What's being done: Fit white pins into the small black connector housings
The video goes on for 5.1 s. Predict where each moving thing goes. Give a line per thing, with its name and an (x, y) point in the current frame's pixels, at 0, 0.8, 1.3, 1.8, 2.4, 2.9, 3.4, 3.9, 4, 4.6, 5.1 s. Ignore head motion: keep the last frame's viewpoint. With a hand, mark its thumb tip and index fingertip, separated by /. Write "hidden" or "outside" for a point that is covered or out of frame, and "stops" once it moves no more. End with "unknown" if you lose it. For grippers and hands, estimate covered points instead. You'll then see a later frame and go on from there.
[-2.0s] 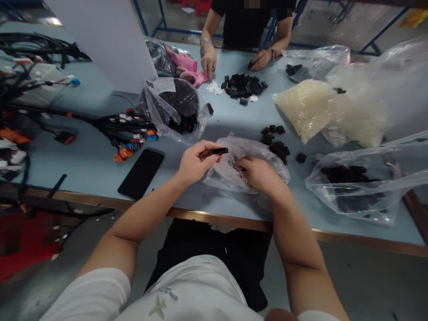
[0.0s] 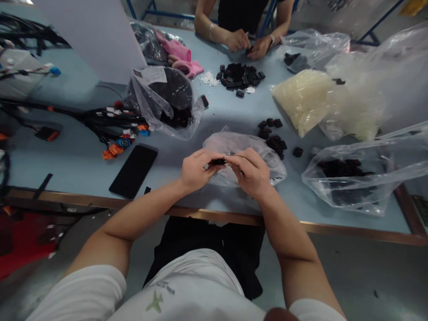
black pen-like insertion tool: (241, 172) (241, 172) (247, 167) (254, 161) (252, 161) (243, 163) (240, 172) stops
right hand: (230, 161)/(220, 161) (228, 162)/(218, 158) (230, 165)/(217, 162) (239, 154)/(235, 152) (237, 155)/(235, 156) (226, 160)/(226, 162) (230, 162)/(220, 162) (231, 163)/(221, 161) (231, 163)/(221, 161) (230, 163)/(222, 162) (229, 163)/(223, 164)

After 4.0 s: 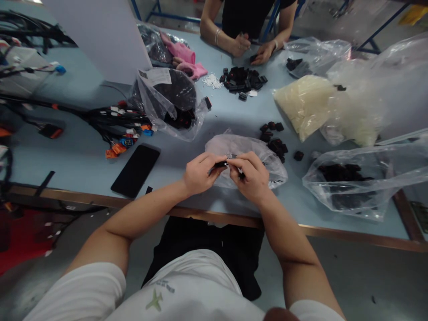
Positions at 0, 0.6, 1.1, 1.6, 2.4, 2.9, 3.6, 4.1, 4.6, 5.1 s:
black pen-like insertion tool: (240, 172) (241, 172) (240, 171) (239, 176) (253, 167) (251, 169) (250, 169) (251, 170) (249, 170) (253, 166)
right hand: (233, 165)/(223, 162) (231, 164)/(224, 164) (231, 164)/(225, 165) (230, 169)/(222, 165) (238, 164)/(237, 165) (236, 165)/(235, 166) (236, 166)/(235, 169) (235, 166)/(235, 168) (234, 168)/(233, 170) (238, 163)/(235, 165)

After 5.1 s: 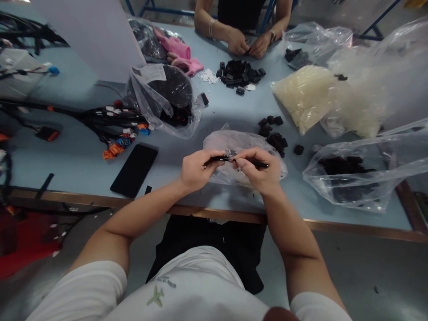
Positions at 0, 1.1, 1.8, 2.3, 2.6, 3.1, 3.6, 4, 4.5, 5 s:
small black connector housing: (220, 158) (220, 158) (221, 157) (284, 140) hidden hidden hidden hidden hidden hidden
small black connector housing: hidden hidden hidden hidden hidden hidden hidden (213, 140) (221, 153) (222, 160)
black pen-like insertion tool: (251, 161) (244, 169) (240, 166) (271, 158) (294, 153) hidden hidden hidden (250, 154) (250, 160)
left hand: (224, 160)/(225, 153) (221, 159)/(225, 153) (219, 162)/(222, 150) (178, 127)/(185, 121) (175, 132)/(183, 120) (182, 130)/(187, 125) (179, 129)/(184, 118) (212, 144)/(213, 134) (224, 158)/(224, 149) (228, 162)/(227, 156)
right hand: (236, 159)/(234, 161) (232, 167)/(229, 167) (229, 158)/(223, 155) (277, 137)/(278, 135) (281, 138)/(271, 138) (238, 158)/(228, 156) (237, 166)/(234, 162) (240, 163)/(237, 164) (241, 153)/(234, 153) (231, 158)/(233, 160)

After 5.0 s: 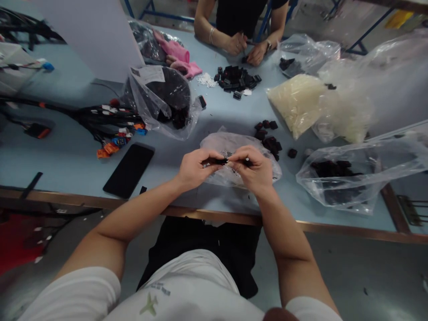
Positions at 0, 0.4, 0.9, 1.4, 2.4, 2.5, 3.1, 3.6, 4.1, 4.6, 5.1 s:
small black connector housing: (219, 161) (218, 163) (219, 166) (220, 170) (218, 158) (219, 159) (220, 159) (221, 160) (221, 162) (219, 163) (221, 168)
left hand: (225, 164)/(223, 158) (224, 165)/(224, 161) (224, 167)/(224, 164) (222, 169)/(226, 169) (222, 163)/(220, 151) (223, 165)/(220, 150) (221, 165)/(220, 151) (222, 166)/(221, 151) (224, 168)/(223, 154) (223, 167)/(223, 157) (223, 168)/(225, 165)
right hand: (227, 159)/(229, 162) (225, 163)/(226, 163) (225, 165)/(228, 166) (222, 173)/(231, 168) (234, 166)/(232, 169) (233, 165)/(232, 168) (234, 162)/(230, 163) (240, 157)/(235, 154) (231, 156)/(226, 157) (230, 161)/(222, 160) (225, 166)/(227, 165)

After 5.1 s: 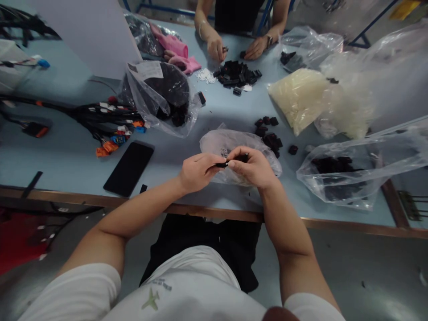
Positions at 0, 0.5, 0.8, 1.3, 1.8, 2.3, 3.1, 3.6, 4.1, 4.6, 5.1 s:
small black connector housing: (221, 165) (221, 166) (221, 164) (222, 159) (220, 155) (221, 157) (221, 158) (221, 159) (221, 160) (221, 160) (222, 156)
black pen-like insertion tool: (242, 158) (241, 159) (243, 158) (250, 152) (255, 155) (253, 157) (252, 159) (254, 161) (254, 161) (251, 162) (253, 158)
left hand: (223, 165)/(225, 162) (223, 166)/(226, 165) (224, 166)/(226, 162) (224, 163)/(226, 156) (222, 160)/(221, 148) (224, 162)/(223, 155) (224, 162)/(224, 157) (224, 163)/(224, 156) (224, 164)/(224, 158) (225, 163)/(225, 158) (224, 160)/(224, 153)
right hand: (225, 163)/(227, 162) (224, 164)/(229, 162) (226, 162)/(229, 162) (237, 148)/(233, 153) (279, 139)/(248, 153) (241, 152)/(240, 153) (238, 156)/(237, 161) (240, 156)/(239, 160) (239, 157)/(236, 158) (236, 159)/(235, 163) (237, 156)/(232, 151)

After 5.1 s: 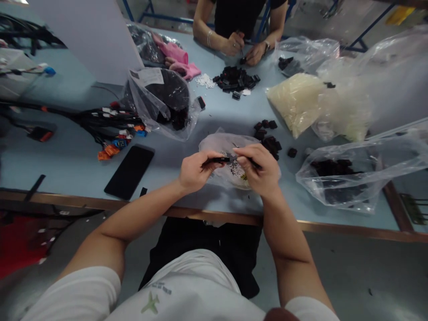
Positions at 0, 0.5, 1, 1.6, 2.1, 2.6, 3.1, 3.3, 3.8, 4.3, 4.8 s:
small black connector housing: (221, 160) (275, 144) hidden hidden hidden hidden hidden hidden hidden hidden hidden
small black connector housing: hidden hidden hidden hidden hidden (202, 138) (214, 149) (216, 149) (222, 153) (219, 159) (220, 154)
black pen-like insertion tool: (251, 161) (262, 160) (273, 158) hidden hidden hidden (244, 162) (247, 159) (246, 163) (241, 172) hidden
left hand: (222, 163)/(223, 157) (181, 126)/(183, 124) (179, 132)/(184, 127) (178, 135)/(183, 129) (181, 136)/(182, 126) (210, 145)/(204, 129) (218, 151)/(218, 144) (217, 150)/(216, 144) (221, 156)/(221, 147) (225, 163)/(224, 153) (223, 160)/(220, 151)
right hand: (236, 159)/(231, 154) (268, 142)/(272, 141) (256, 152)/(251, 158) (232, 169)/(230, 168) (235, 165)/(231, 164) (237, 163)/(228, 160) (236, 158)/(228, 157) (235, 156)/(231, 152) (234, 154)/(227, 155) (229, 159)/(221, 159) (226, 161)/(214, 154)

